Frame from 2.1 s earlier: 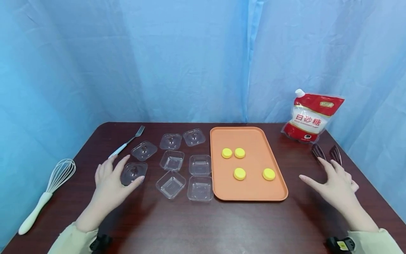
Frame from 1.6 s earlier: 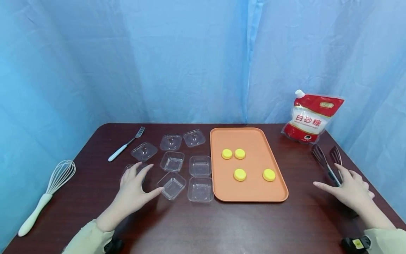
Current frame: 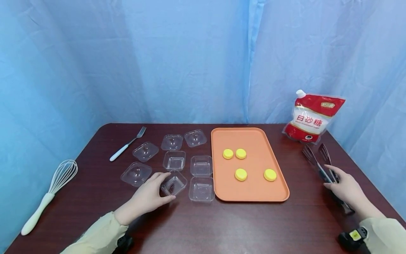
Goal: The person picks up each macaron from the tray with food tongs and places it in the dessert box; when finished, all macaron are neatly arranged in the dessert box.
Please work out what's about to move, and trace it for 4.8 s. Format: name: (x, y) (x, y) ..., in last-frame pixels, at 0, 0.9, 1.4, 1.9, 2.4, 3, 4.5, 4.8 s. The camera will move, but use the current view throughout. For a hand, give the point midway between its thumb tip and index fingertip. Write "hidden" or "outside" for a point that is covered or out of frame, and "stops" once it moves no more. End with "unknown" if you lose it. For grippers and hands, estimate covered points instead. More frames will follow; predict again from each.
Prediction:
metal food tongs: (329, 176) (311, 169) (301, 171) (299, 176) (302, 179) (305, 178) (289, 172) (276, 171)
yellow macaron: (270, 175) (270, 175) (270, 175) (270, 175) (270, 175) (270, 175) (254, 168) (240, 167)
right hand: (326, 172) (313, 171) (303, 176) (301, 179) (303, 180) (307, 181) (291, 174) (278, 171)

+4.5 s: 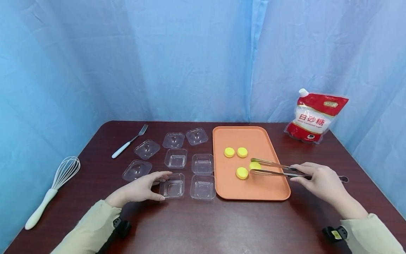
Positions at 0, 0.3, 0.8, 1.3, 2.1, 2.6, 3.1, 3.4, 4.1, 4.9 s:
metal food tongs: (291, 171) (277, 170) (254, 166) (233, 169) (214, 176) (210, 178) (207, 178) (204, 179) (205, 178) (206, 176)
yellow macaron: (255, 167) (242, 166) (220, 166) (201, 173) (184, 181) (181, 184) (178, 185) (176, 185) stops
right hand: (293, 174) (279, 170) (258, 167) (238, 171) (221, 174) (216, 177) (213, 176) stops

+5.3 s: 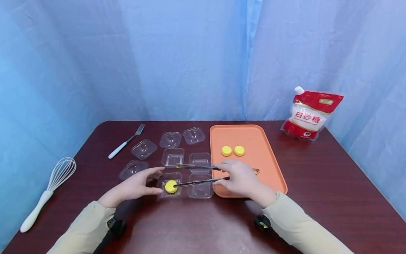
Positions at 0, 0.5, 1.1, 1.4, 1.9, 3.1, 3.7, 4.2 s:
metal food tongs: (211, 174) (234, 172) (264, 173) (267, 173) stops
left hand: (168, 179) (166, 172) (178, 173) (186, 173) (195, 176) (204, 182) stops
right hand: (216, 174) (240, 173) (267, 174) (272, 176) stops

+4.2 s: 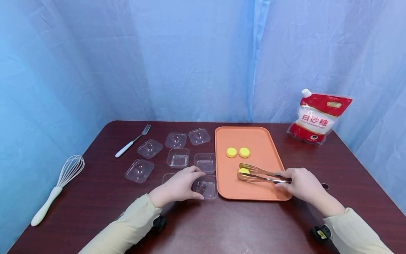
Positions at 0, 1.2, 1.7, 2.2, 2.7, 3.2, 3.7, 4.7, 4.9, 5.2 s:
metal food tongs: (273, 177) (269, 175) (268, 174) (264, 175) (258, 179) (251, 183) (245, 185) stops
yellow macaron: (244, 173) (238, 171) (235, 169) (230, 170) (223, 175) (215, 182) (210, 185) stops
right hand: (277, 181) (274, 177) (272, 176) (269, 176) (262, 180) (254, 184) (248, 185) (246, 185) (247, 184) (249, 184)

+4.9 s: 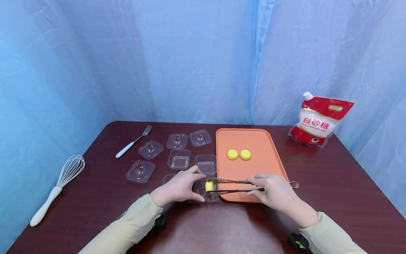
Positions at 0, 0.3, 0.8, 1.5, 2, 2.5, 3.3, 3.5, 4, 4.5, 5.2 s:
metal food tongs: (245, 186) (247, 186) (247, 185) (246, 186) (246, 186) (246, 187) (246, 186) (246, 187) (246, 187) (246, 187) (256, 171)
left hand: (209, 187) (209, 187) (209, 187) (208, 187) (201, 174) (186, 155) stops
right hand: (248, 187) (250, 186) (251, 186) (250, 186) (250, 186) (251, 187) (251, 188) (251, 188) (251, 188) (251, 187) (260, 172)

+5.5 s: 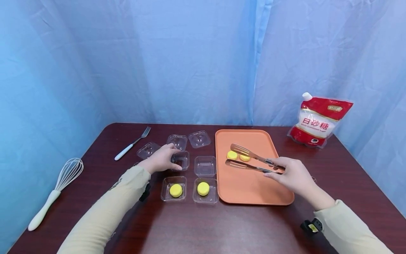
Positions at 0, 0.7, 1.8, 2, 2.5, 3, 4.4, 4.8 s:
metal food tongs: (263, 164) (274, 161) (274, 163) (274, 163) (273, 163) (273, 162) (269, 157) (261, 155)
yellow macaron: (245, 156) (245, 156) (245, 156) (245, 156) (244, 156) (244, 157) (239, 151) (231, 149)
right hand: (269, 167) (277, 163) (276, 165) (276, 165) (276, 166) (276, 165) (273, 160) (265, 158)

